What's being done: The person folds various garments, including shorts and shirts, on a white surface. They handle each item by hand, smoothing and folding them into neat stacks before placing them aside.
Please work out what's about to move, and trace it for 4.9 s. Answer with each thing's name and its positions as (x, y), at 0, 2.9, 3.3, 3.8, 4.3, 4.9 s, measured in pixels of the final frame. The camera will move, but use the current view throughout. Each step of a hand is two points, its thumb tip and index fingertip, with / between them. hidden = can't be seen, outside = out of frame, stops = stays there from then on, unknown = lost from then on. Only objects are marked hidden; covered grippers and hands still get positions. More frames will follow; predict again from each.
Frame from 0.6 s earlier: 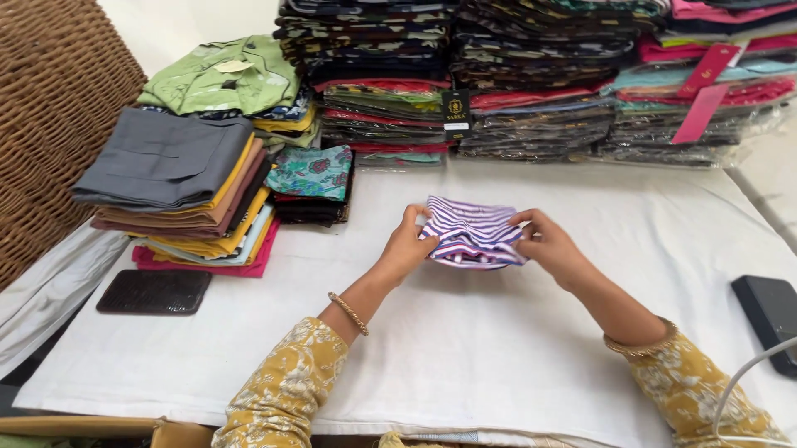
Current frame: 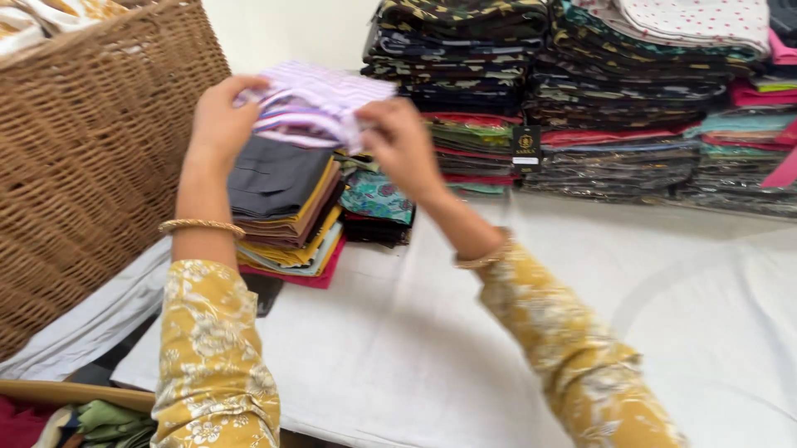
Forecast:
purple and white striped shirt: (314, 105) (389, 181) stops
yellow pants: hidden (259, 232) (555, 330) (615, 249) (555, 284) (576, 261)
left hand: (261, 114)/(271, 93) (275, 176)/(264, 163) (637, 205)/(639, 187) (527, 223)/(524, 214) (554, 213)/(565, 207) (419, 183)/(419, 187)
right hand: (368, 141)/(361, 122) (598, 267)/(587, 250) (590, 232)/(599, 185) outside (566, 271)/(557, 254) (750, 248)/(758, 235)

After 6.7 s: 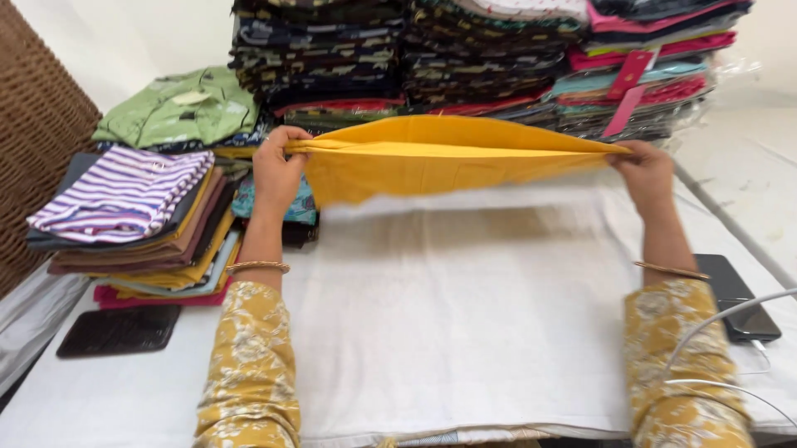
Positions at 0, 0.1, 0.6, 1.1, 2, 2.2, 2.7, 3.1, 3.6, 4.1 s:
yellow pants: (458, 156) (454, 164) (453, 250) (472, 253) (412, 257) (417, 258) (438, 243) (390, 262) (380, 263) (401, 210)
left hand: (306, 155)/(305, 143) (302, 179)/(305, 163) (335, 260)/(322, 256) (349, 266)/(341, 233) (350, 257)/(350, 230) (352, 256)/(352, 229) (362, 258)/(358, 222) (343, 230)/(355, 223) (352, 242)/(341, 217) (339, 227)/(367, 184)
right hand: (609, 162)/(609, 149) (621, 178)/(616, 164) (585, 239)/(606, 236) (618, 242)/(628, 234) (467, 245)/(460, 223) (490, 235)/(501, 216) (539, 204)/(546, 199) (416, 200)/(423, 191) (402, 254)/(393, 230) (428, 217)/(423, 206)

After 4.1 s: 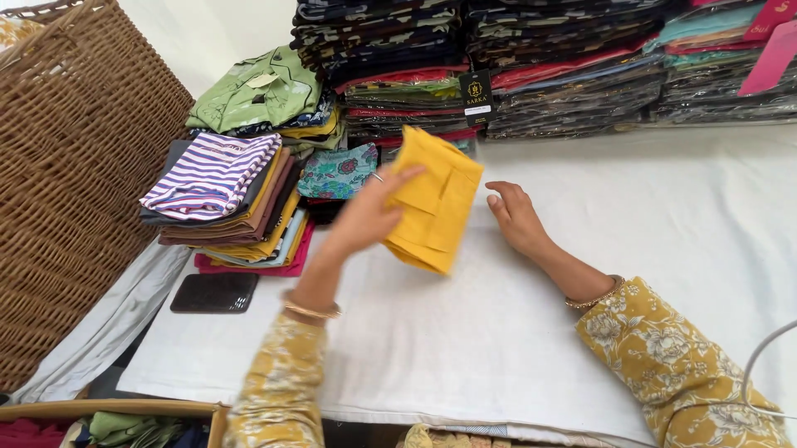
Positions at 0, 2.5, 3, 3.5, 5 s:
yellow pants: (431, 199) (198, 170) stops
right hand: (489, 199)/(487, 186) (751, 104)/(747, 88) (765, 92)/(755, 75) (709, 111)/(700, 87) (658, 135)/(655, 123)

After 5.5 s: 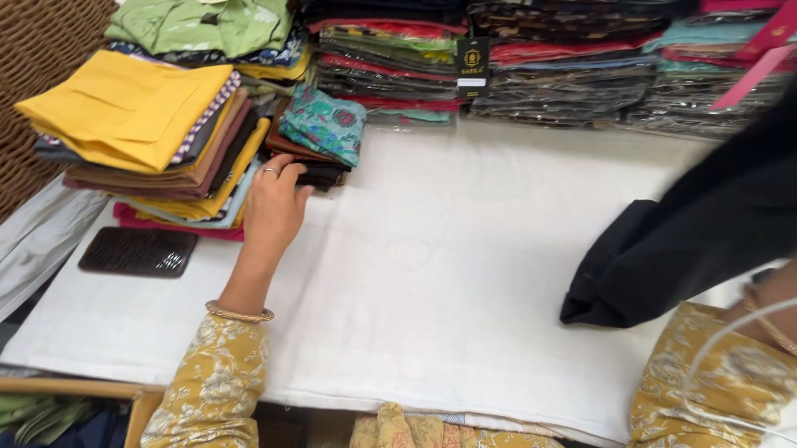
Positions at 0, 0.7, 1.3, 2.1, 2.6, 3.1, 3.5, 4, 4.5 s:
black garment: (691, 230) (560, 221) (559, 215) (556, 220) (549, 221) (540, 224) stops
small cloth stack with teal floral top: (318, 134) (318, 134) (318, 134) (318, 134) (326, 130) (316, 134) (316, 130) (315, 126) (310, 114)
left hand: (307, 190)/(303, 170) (246, 178)/(248, 164) (242, 180)/(244, 163) (270, 177)/(253, 174) (381, 173)/(378, 140) (359, 156)/(334, 122) (346, 165)/(338, 120) (351, 168)/(336, 117) (306, 146)/(291, 107)
right hand: (728, 142)/(723, 126) (478, 207)/(478, 177) (481, 210)/(479, 179) (474, 216)/(479, 173) (448, 217)/(441, 187) (436, 242)/(428, 205) (434, 253)/(428, 204) stops

